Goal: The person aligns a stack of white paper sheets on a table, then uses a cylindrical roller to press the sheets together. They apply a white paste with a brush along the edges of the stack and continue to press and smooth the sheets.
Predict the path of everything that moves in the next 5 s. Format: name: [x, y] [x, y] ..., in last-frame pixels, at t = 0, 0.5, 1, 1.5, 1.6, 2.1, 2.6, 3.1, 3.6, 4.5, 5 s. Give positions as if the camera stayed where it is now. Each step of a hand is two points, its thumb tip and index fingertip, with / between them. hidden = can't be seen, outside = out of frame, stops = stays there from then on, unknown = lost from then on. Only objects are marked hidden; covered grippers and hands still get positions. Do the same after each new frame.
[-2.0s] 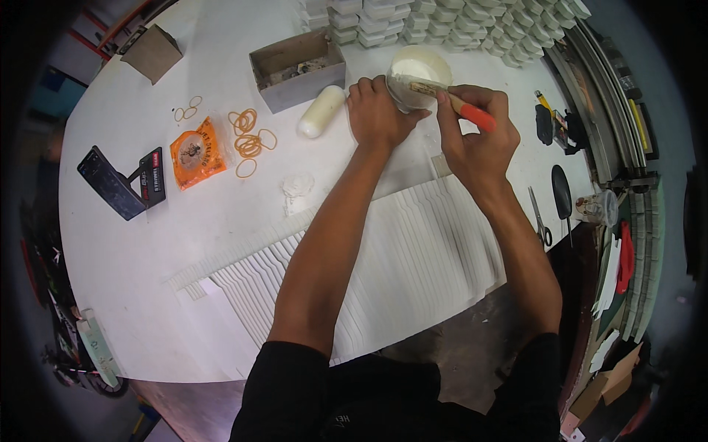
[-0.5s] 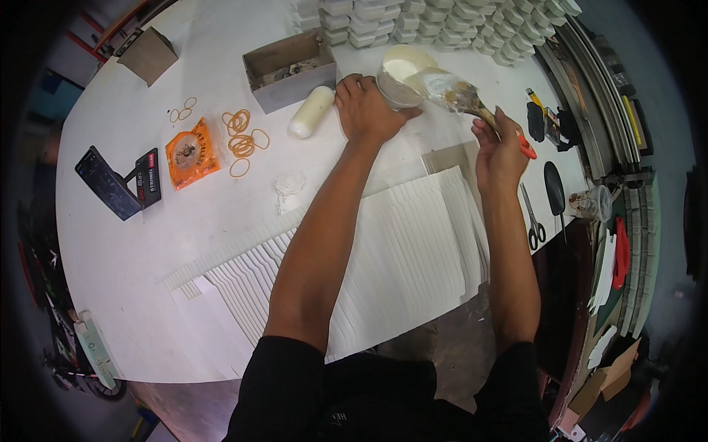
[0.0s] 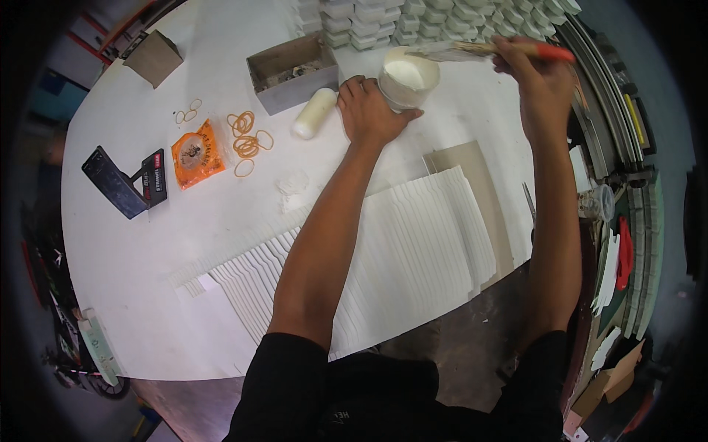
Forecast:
wide paintbrush with red-tipped wooden handle: [487, 50] [434, 54] [474, 119] [473, 96] [468, 104] [513, 161] [505, 187] [444, 119] [553, 230] [563, 293] [568, 311]
left hand: [418, 116]/[368, 84] [419, 115]/[370, 83] [418, 115]/[369, 82] [419, 116]/[366, 82] [417, 115]/[365, 81] [415, 125]/[363, 80] [368, 178]/[351, 132] [304, 356]/[284, 320] [246, 332]/[237, 330] [383, 409]/[381, 401] [429, 349]/[456, 324]
right hand: [503, 44]/[504, 41] [433, 47]/[443, 45] [484, 131]/[494, 128] [496, 104]/[490, 105] [494, 116]/[488, 117] [537, 196]/[546, 189] [521, 222]/[542, 213] [470, 144]/[448, 129] [580, 252]/[585, 234] [592, 333]/[578, 313] [589, 341]/[581, 310]

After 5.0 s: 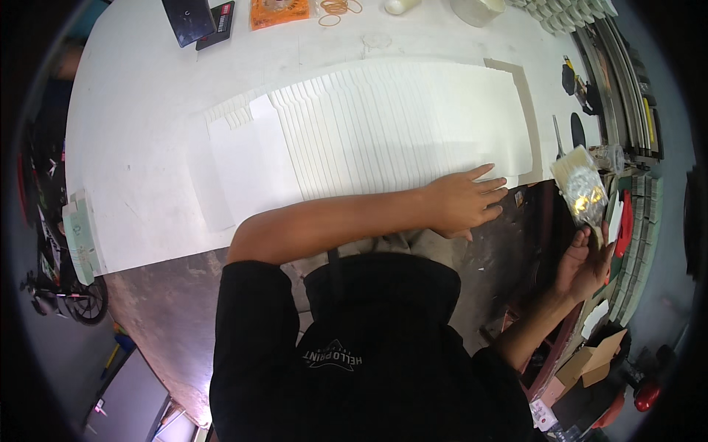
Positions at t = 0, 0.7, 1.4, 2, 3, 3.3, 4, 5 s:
wide paintbrush with red-tipped wooden handle: [592, 219] [506, 161] [466, 139] [464, 157] [499, 133] [409, 142] [401, 146] [536, 137]
left hand: [467, 235]/[497, 209] [468, 232]/[485, 213] [470, 213]/[493, 200] [463, 224]/[487, 202] [461, 230]/[478, 212] [470, 234]/[485, 215] [472, 227]/[488, 205] [463, 225]/[486, 205]
right hand: [610, 251]/[603, 221] [526, 169]/[523, 159] [469, 133]/[474, 133] [468, 148]/[478, 142] [518, 134]/[523, 120] [415, 177]/[432, 139] [411, 139]/[426, 130] [531, 136]/[534, 135]

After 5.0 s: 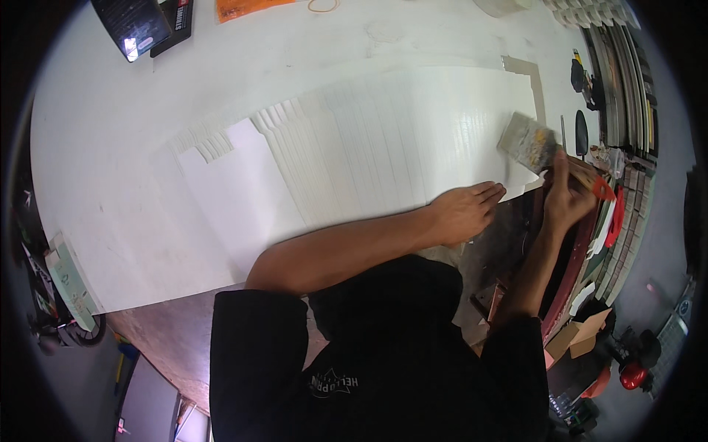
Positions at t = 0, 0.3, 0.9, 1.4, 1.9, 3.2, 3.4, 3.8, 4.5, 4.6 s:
wide paintbrush with red-tipped wooden handle: [553, 157] [499, 152] [560, 156] [454, 174] [348, 162] [382, 221] [367, 211] [429, 165] [450, 155] [492, 176]
left hand: [466, 228]/[489, 207] [468, 225]/[493, 201] [461, 230]/[486, 207] [496, 220]/[511, 191] [409, 162]/[429, 159] [384, 232]/[398, 232] [383, 231]/[399, 227] [460, 164]/[472, 152] [500, 183]/[495, 162] [504, 197]/[510, 179]
right hand: [549, 156]/[551, 155] [512, 150]/[516, 146] [553, 151]/[555, 150] [448, 164]/[475, 151] [366, 154]/[376, 150] [370, 221]/[389, 216] [366, 213]/[384, 208] [409, 161]/[431, 155] [462, 161]/[477, 159] [504, 169]/[517, 169]

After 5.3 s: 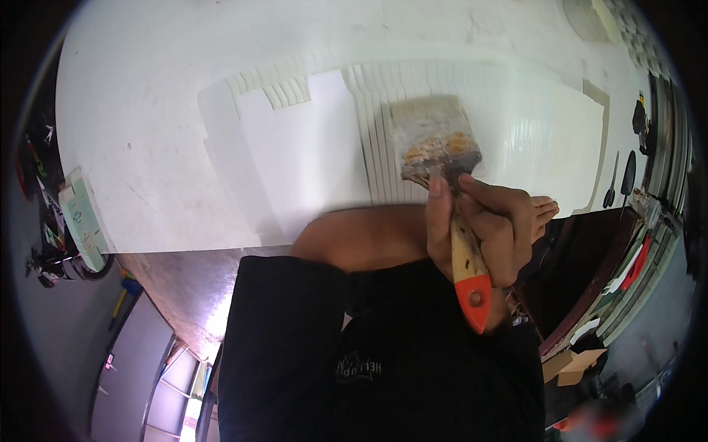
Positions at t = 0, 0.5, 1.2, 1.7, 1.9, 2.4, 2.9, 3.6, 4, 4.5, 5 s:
wide paintbrush with red-tipped wooden handle: [450, 190] [497, 179] [549, 178] [573, 188] [547, 214] [606, 212] [458, 178] [511, 205] hidden hidden hidden
left hand: [493, 254]/[505, 246] [525, 246]/[536, 235] [534, 228]/[544, 215] [515, 241]/[532, 226] [525, 242]/[541, 221] [516, 231]/[535, 218] [525, 231]/[537, 222] [523, 231]/[532, 220] [513, 227]/[534, 218] [510, 233]/[530, 222] [511, 235]/[529, 222]
right hand: [432, 195]/[452, 198] [493, 182]/[508, 191] [555, 162]/[569, 184] [575, 176]/[582, 189] [554, 203]/[565, 213] [598, 235]/[609, 220] [452, 195]/[464, 168] [516, 196]/[522, 187] unknown

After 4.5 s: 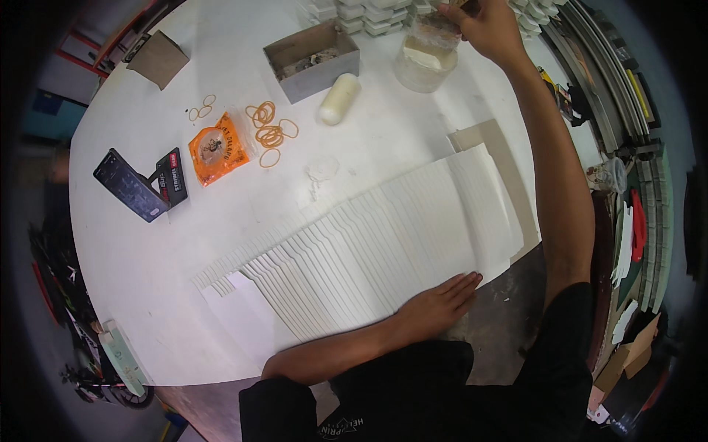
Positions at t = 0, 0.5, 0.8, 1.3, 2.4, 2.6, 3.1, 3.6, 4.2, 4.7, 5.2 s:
wide paintbrush with red-tipped wooden handle: [445, 22] [460, 30] [466, 80] [512, 97] [514, 227] [498, 266] [493, 265] [547, 231] [523, 225] [550, 212] [531, 179]
right hand: [445, 8]/[457, 6] [452, 31]/[464, 27] [461, 82]/[471, 75] [515, 102]/[525, 98] [540, 229]/[526, 220] [512, 270]/[507, 258] [505, 266]/[501, 261] [551, 233]/[547, 231] [539, 224]/[537, 218] [552, 205]/[549, 203] [541, 169]/[538, 173]

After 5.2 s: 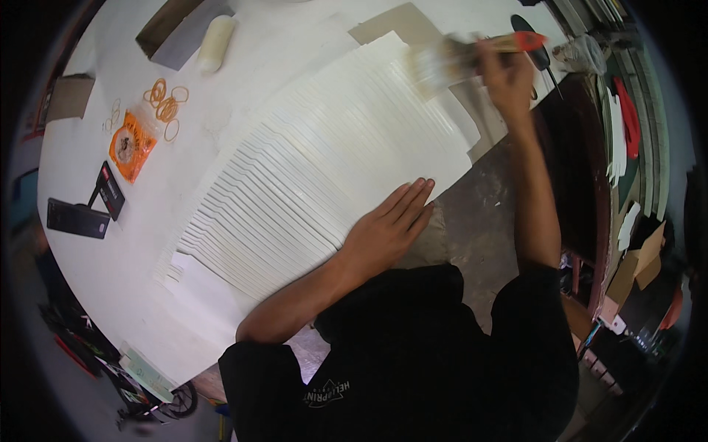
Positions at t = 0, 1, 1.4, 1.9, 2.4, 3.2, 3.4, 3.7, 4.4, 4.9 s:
wide paintbrush with red-tipped wooden handle: [470, 55] [457, 74] [467, 71] [343, 193] [373, 147] [444, 75] [478, 64] [535, 103] [248, 273] [234, 273]
left hand: [403, 231]/[427, 203] [411, 227]/[429, 201] [413, 227]/[430, 201] [426, 241]/[426, 215] [415, 237]/[428, 213] [409, 229]/[427, 205] [410, 230]/[427, 205] [412, 227]/[429, 201] [430, 197]/[434, 177] [436, 193]/[439, 176]
right hand: [478, 41]/[478, 48] [461, 60]/[458, 67] [470, 57]/[468, 63] [341, 187]/[365, 182] [372, 132]/[388, 140] [456, 66]/[464, 81] [472, 54]/[480, 69] [549, 95]/[547, 88] [259, 279]/[247, 267] [242, 279]/[235, 272]

